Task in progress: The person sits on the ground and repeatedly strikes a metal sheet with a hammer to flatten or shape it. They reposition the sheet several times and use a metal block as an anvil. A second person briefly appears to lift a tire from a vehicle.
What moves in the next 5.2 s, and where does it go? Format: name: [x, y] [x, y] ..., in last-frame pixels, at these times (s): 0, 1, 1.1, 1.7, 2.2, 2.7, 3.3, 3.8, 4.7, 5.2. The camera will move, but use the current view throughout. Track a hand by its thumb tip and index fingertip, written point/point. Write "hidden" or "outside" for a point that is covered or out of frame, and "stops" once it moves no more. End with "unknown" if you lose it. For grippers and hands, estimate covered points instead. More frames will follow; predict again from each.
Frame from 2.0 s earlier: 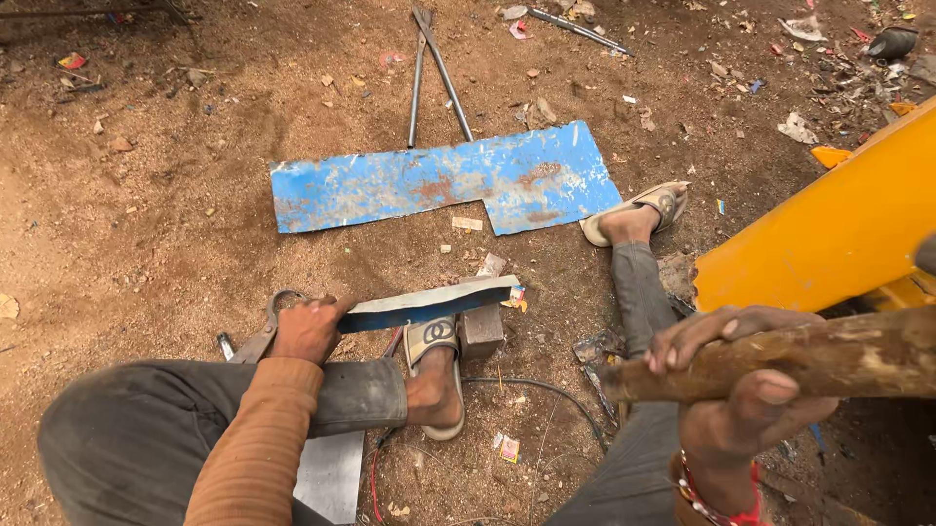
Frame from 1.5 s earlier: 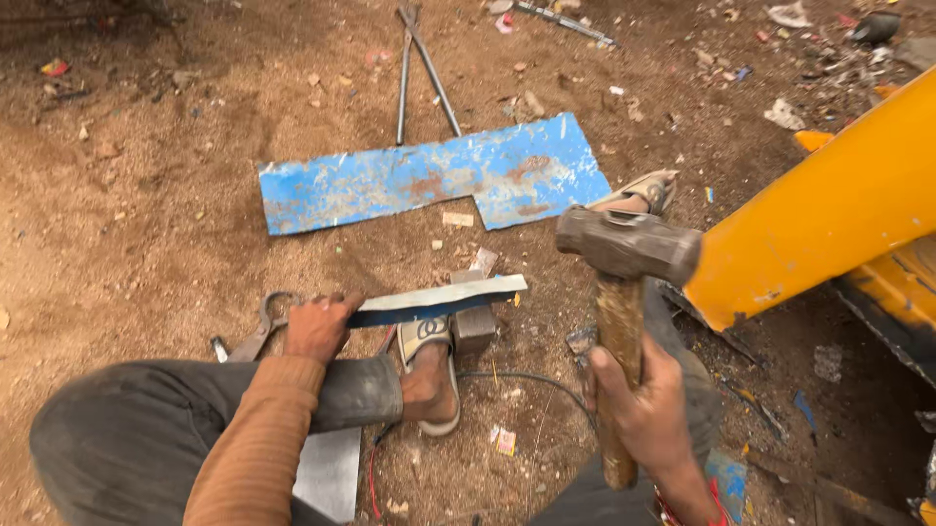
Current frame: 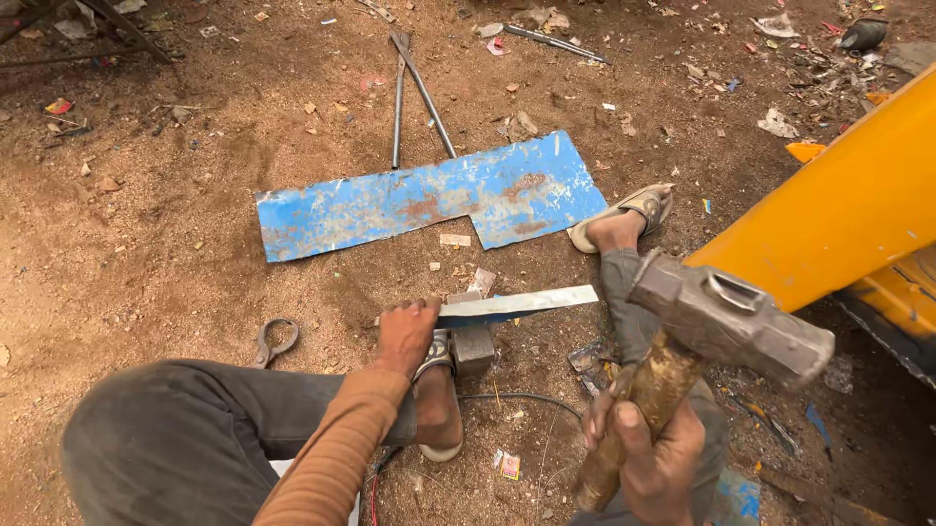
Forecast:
wooden-handled hammer: [676, 368] [526, 332] [564, 346] [590, 356] [547, 398] [565, 397] [565, 397] [565, 397] [566, 395] [543, 313]
narrow bent blue and silver metal strip: [490, 308] [507, 290] [500, 303] [496, 306] [471, 302] [525, 360] [480, 332] [467, 341] [472, 382] [483, 385]
left hand: [423, 314]/[428, 307] [443, 308]/[445, 299] [442, 307]/[445, 298] [438, 304]/[441, 297] [431, 310]/[430, 304] [491, 311]/[495, 307] [489, 334]/[463, 304] [474, 370]/[479, 365] [491, 413]/[478, 425] [497, 412]/[486, 404]
right hand: [623, 404]/[617, 387] [526, 362]/[538, 354] [542, 362]/[551, 353] [554, 369]/[556, 378] [534, 383]/[533, 398] [543, 382]/[572, 304] [477, 303]/[476, 307] [521, 329]/[555, 317] [541, 373]/[542, 376] [537, 355]/[549, 293]

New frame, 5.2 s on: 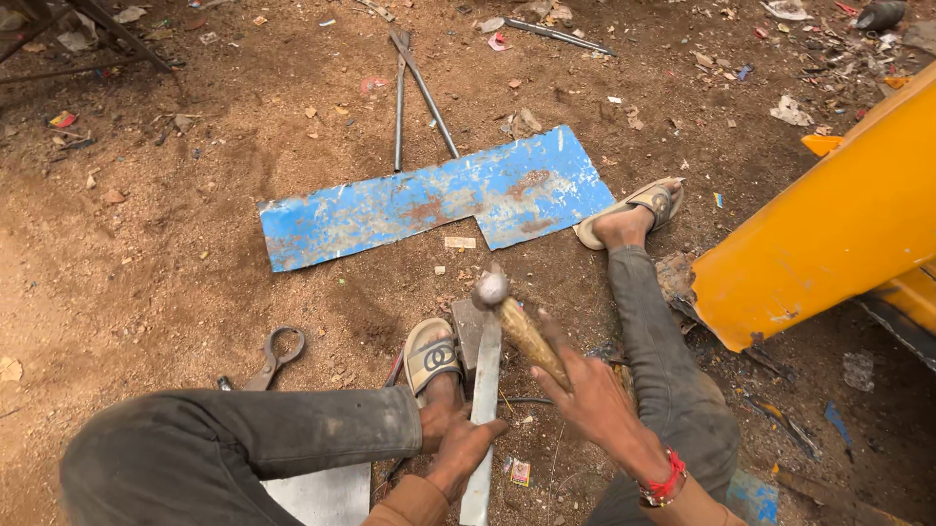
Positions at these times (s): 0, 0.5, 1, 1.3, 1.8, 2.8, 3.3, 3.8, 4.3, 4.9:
wooden-handled hammer: [526, 336] [667, 331] [490, 326] [589, 305] [519, 359] [560, 308] [540, 307] [602, 319] [537, 313] [614, 343]
narrow bent blue and silver metal strip: [484, 397] [478, 384] [437, 368] [479, 383] [399, 355] [461, 381] [489, 404] [482, 405] [495, 409] [492, 400]
left hand: [499, 425]/[488, 416] [494, 414]/[483, 403] [464, 391]/[453, 385] [498, 413]/[492, 408] [445, 371]/[449, 377] [486, 417]/[471, 411] [506, 443]/[487, 427] [502, 443]/[493, 428] [513, 454]/[486, 425] [509, 438]/[494, 420]
right hand: [535, 369]/[545, 305] [628, 380]/[646, 330] [531, 365]/[546, 299] [603, 370]/[670, 296] [554, 398]/[567, 332] [590, 371]/[619, 296] [561, 358]/[560, 310] [620, 378]/[659, 303] [568, 361]/[568, 295] [597, 385]/[617, 331]

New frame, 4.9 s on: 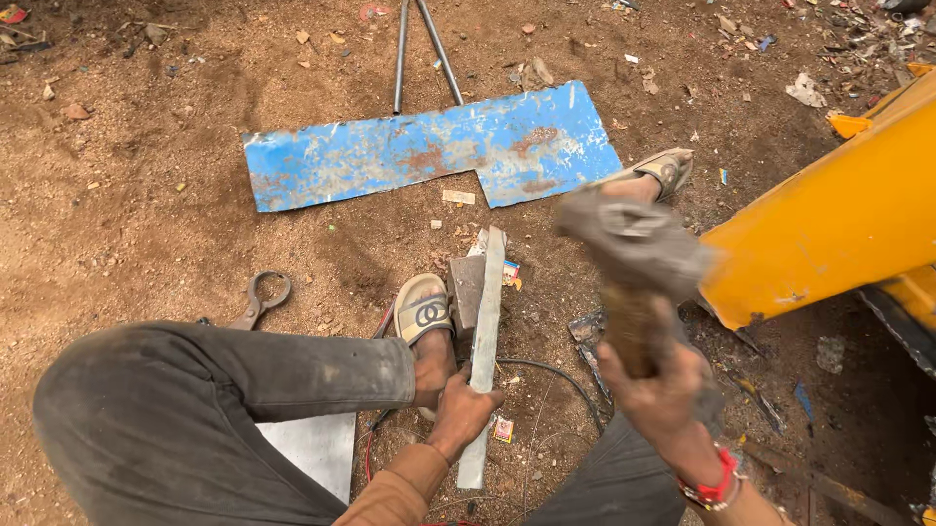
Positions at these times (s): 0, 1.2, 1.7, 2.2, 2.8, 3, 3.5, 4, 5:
wooden-handled hammer: [633, 307] [632, 303] [522, 284] [540, 322] [561, 332] stops
narrow bent blue and silver metal strip: [483, 358] [476, 373] [464, 380] [480, 315] [491, 333] [501, 350] [507, 347] [499, 332] [477, 344]
left hand: [499, 395]/[483, 377] [492, 410]/[482, 412] [485, 424]/[479, 411] [485, 392]/[444, 336] [505, 403]/[454, 343] [503, 378]/[461, 339] [499, 380]/[494, 372] [489, 377]/[490, 371] [436, 334]/[473, 354]
right hand: [599, 349]/[627, 296] [621, 375]/[678, 299] [537, 339]/[546, 281] [532, 340]/[543, 322] [492, 356]/[504, 325] [512, 351]/[506, 325] [520, 344]/[507, 325] [519, 358]/[523, 311] [523, 358]/[534, 331]

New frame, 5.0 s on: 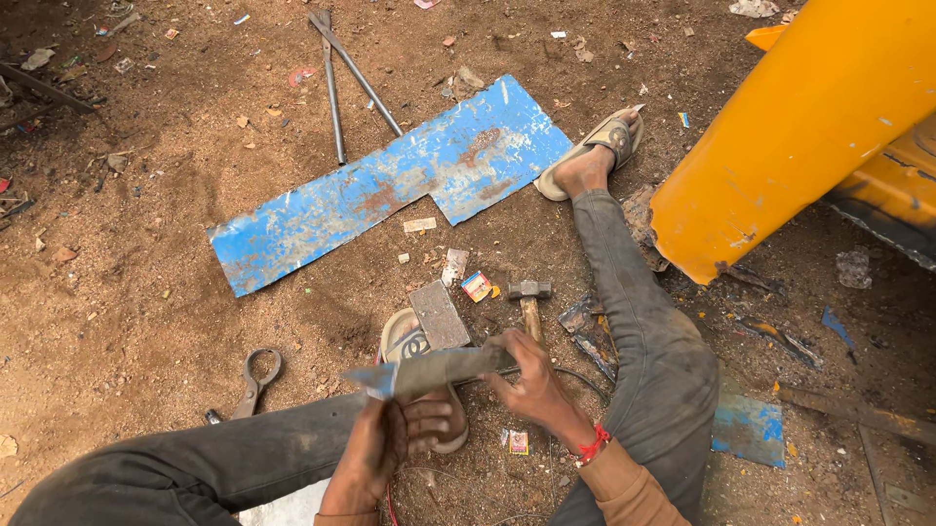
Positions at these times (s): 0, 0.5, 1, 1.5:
narrow bent blue and silver metal strip: [431, 371] [454, 337] [440, 333] [435, 333]
left hand: [383, 373]/[434, 381] [447, 357]/[455, 361] [441, 352]/[442, 369] [423, 284]/[382, 288]
right hand: [486, 373]/[490, 343] [463, 327]/[480, 313] [522, 358]/[546, 331] [504, 338]/[508, 337]

